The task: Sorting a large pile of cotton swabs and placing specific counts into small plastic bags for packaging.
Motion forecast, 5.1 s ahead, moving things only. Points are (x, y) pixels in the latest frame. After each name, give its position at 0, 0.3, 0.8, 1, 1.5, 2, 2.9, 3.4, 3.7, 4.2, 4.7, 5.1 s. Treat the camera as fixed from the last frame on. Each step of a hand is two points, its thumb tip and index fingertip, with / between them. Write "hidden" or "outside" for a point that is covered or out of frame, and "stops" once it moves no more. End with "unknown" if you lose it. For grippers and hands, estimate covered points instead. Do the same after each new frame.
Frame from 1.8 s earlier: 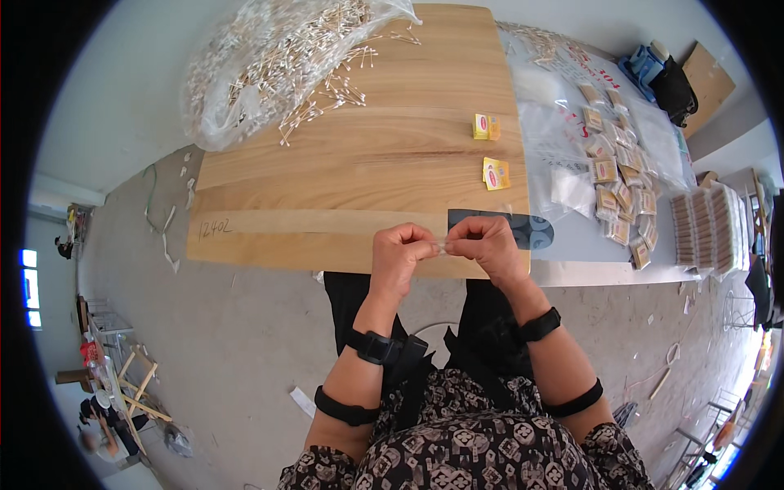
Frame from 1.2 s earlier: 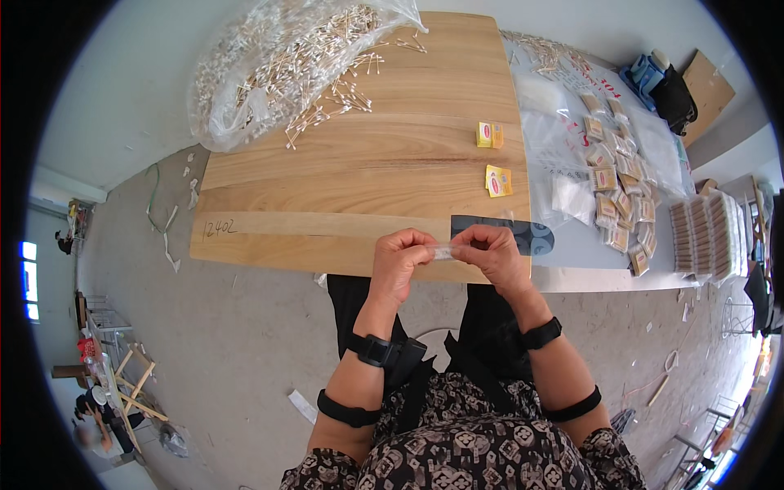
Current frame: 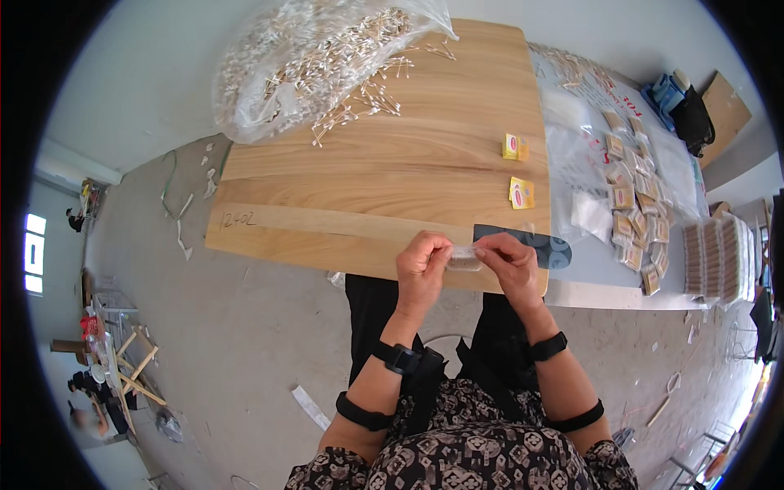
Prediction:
filled cotton swab packet with yellow label: (463, 260) (466, 262) (468, 259) (464, 261) (467, 268) (454, 280) (504, 277) (624, 227) (621, 240) stops
small empty clear plastic bag: hidden hidden hidden hidden hidden hidden hidden hidden (581, 214) (583, 213) (530, 244) (516, 251)
left hand: (449, 248)/(448, 249) (458, 250)/(457, 249) (451, 248)/(450, 247) (448, 249)/(448, 248) (442, 293)/(438, 291) (457, 304)/(453, 301) (447, 289)/(438, 293) (469, 279)/(464, 282) (473, 285)/(464, 289) (506, 281)/(499, 286) (528, 260)/(521, 262) (507, 263)/(507, 271)
right hand: (475, 253)/(475, 247) (469, 255)/(476, 249) (498, 252)/(501, 251) (514, 251)/(518, 251) (477, 292)/(481, 296) (460, 306)/(464, 308) (500, 308)/(505, 304) (614, 219)/(612, 228) (563, 232)/(577, 226) (587, 236)/(589, 233) (524, 267)/(529, 276) (503, 277)/(509, 283)

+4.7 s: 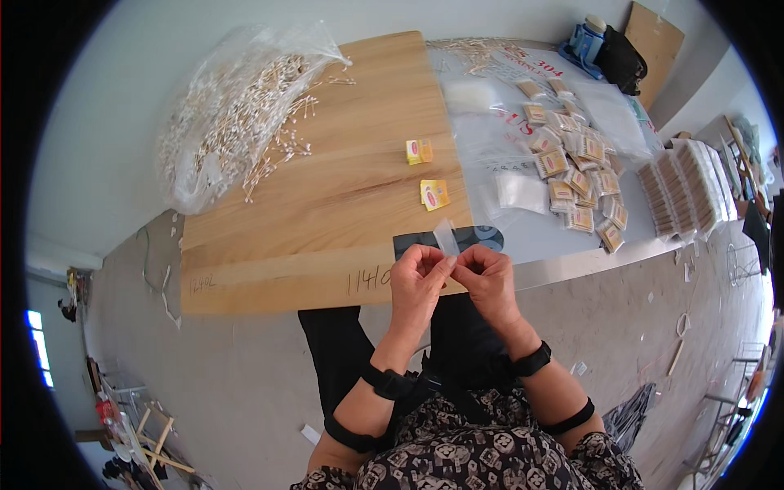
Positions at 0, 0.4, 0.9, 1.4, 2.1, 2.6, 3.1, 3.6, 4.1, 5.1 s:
small empty clear plastic bag: (446, 240) (434, 251) (443, 259) (480, 245) (515, 232) (504, 240) (476, 244) stops
small empty clear plastic bag: hidden hidden (431, 262) (472, 238) (485, 198) (488, 202) hidden hidden hidden hidden
left hand: (450, 256)/(444, 260) (430, 265)/(433, 272) (434, 272)/(435, 275) (460, 242)/(461, 237) (488, 225)/(496, 218) (469, 228)/(468, 226) (451, 227)/(449, 225) (344, 237)/(334, 221) (240, 160)/(232, 147) (250, 123)/(234, 91)
right hand: (449, 264)/(457, 271) (430, 279)/(439, 283) (447, 264)/(451, 273) (479, 269)/(485, 278) (504, 246)/(504, 255) (476, 259)/(478, 265) (455, 264)/(463, 273) (469, 270)/(477, 271) (400, 276)/(401, 271) (397, 281)/(397, 274)

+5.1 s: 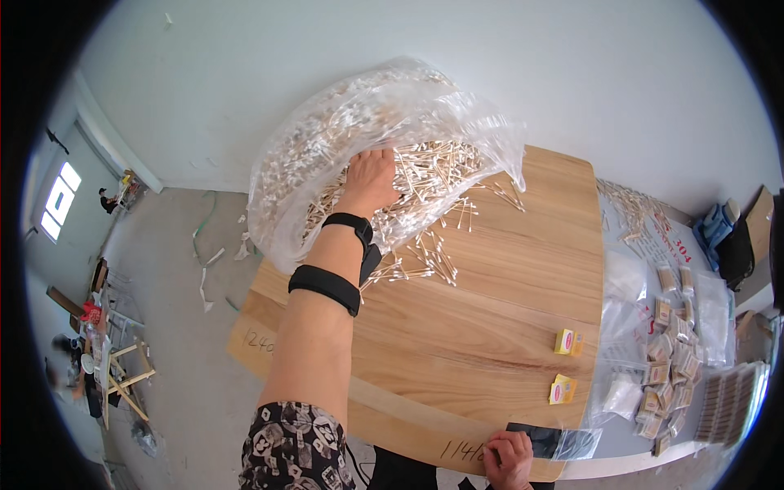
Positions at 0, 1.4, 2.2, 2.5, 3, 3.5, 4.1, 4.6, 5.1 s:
large clear plastic sack: (368, 149) (376, 164) stops
heap of loose cotton swabs: (398, 190) (419, 226) (432, 245) (436, 252) (436, 266) (439, 271) (434, 249) (439, 252) (444, 268)
left hand: (391, 192)/(386, 142) (441, 245)/(454, 214) (468, 323)/(480, 291) (471, 353)/(482, 320) (465, 397)/(472, 367) (456, 409)/(434, 366) (453, 351)/(457, 309) (462, 367)/(469, 335) (471, 394)/(475, 365)

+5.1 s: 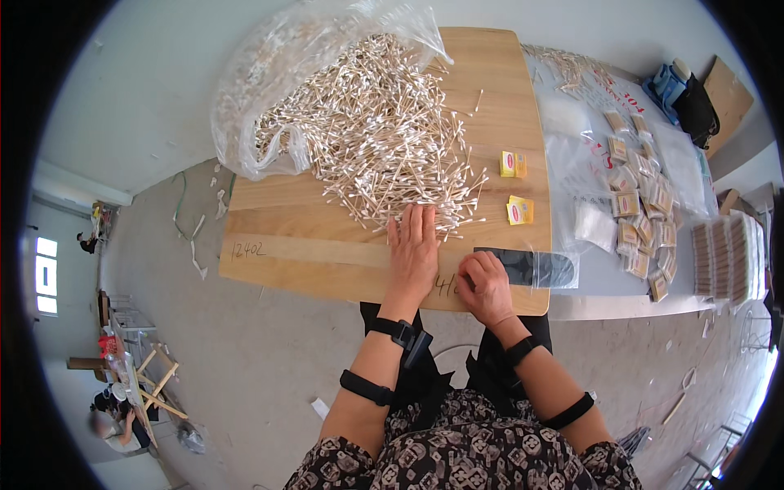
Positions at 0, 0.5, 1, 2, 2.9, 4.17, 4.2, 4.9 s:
left hand: (435, 239)/(428, 206) (434, 248)/(425, 209) (432, 236)/(420, 194) (436, 247)/(428, 211) (448, 249)/(440, 195) (397, 228)/(388, 201) (397, 230)/(389, 201) (366, 201)/(370, 192)
right hand: (462, 277)/(465, 273) (477, 221)/(467, 175) (453, 215)/(436, 182) (437, 193)/(432, 181) (465, 199)/(475, 200) (415, 244)/(419, 190) (415, 242)/(420, 189) (427, 225)/(431, 192)

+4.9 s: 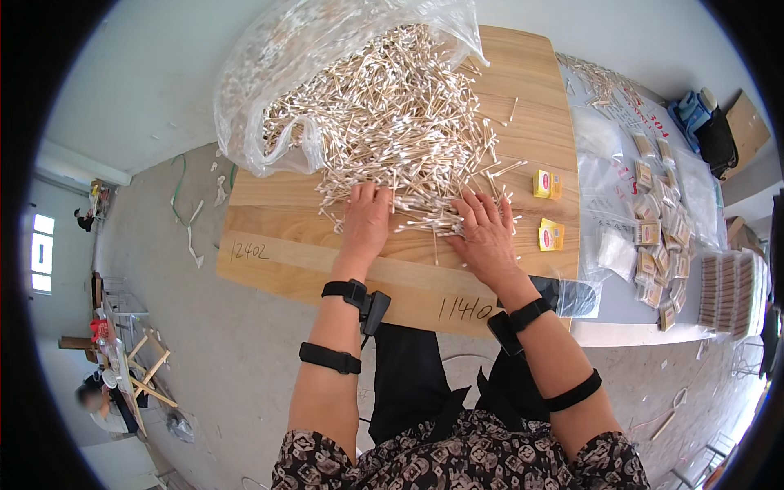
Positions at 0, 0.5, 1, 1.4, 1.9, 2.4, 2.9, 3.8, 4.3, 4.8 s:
small bunch of cotton swabs: hidden hidden hidden hidden hidden hidden (467, 240) (466, 265) (463, 276) (463, 276)
left hand: (386, 207)/(391, 197) (440, 189)/(445, 178) (464, 258)/(461, 220) (439, 250)/(444, 221) (433, 286)/(438, 280) (438, 276)/(440, 269) (461, 260)/(462, 223) (478, 287)/(469, 248) (448, 273)/(435, 241) (439, 277)/(436, 250)
right hand: (450, 239)/(458, 204) (441, 262)/(438, 224) (502, 303)/(505, 281) (499, 292)/(502, 276) (452, 292)/(461, 281) (481, 299)/(485, 297) (490, 255)/(495, 238) (503, 266)/(503, 257) (498, 275)/(501, 256) (486, 285)/(488, 272)

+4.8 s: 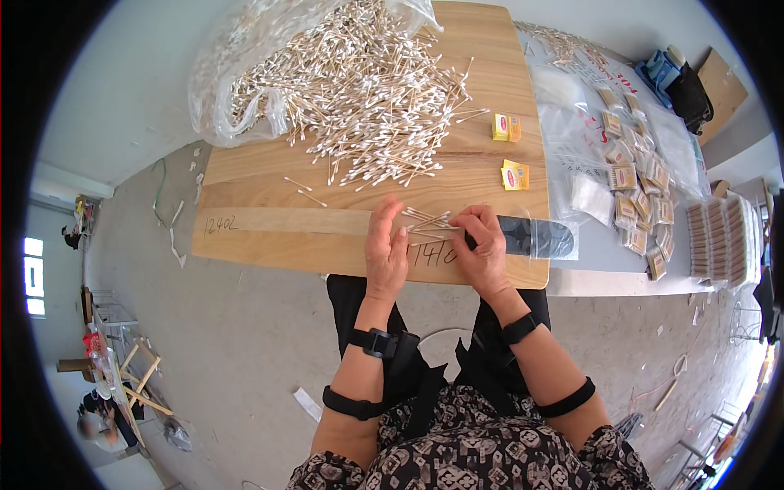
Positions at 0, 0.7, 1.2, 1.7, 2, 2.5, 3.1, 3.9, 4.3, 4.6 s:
left hand: (404, 227)/(398, 200) (408, 234)/(406, 224) (417, 236)/(415, 229) (415, 233)/(414, 228) (412, 233)/(411, 228) (420, 230)/(420, 217) (411, 187)/(409, 173) (415, 200)/(413, 197) (420, 214)/(421, 208) (421, 209)/(427, 200)
right hand: (455, 233)/(455, 218) (444, 243)/(447, 235) (445, 242)/(447, 235) (445, 242)/(447, 235) (444, 243)/(447, 235) (446, 243)/(450, 225) (443, 246)/(446, 222) (442, 247)/(445, 221) (447, 238)/(451, 208) (437, 238)/(439, 206)

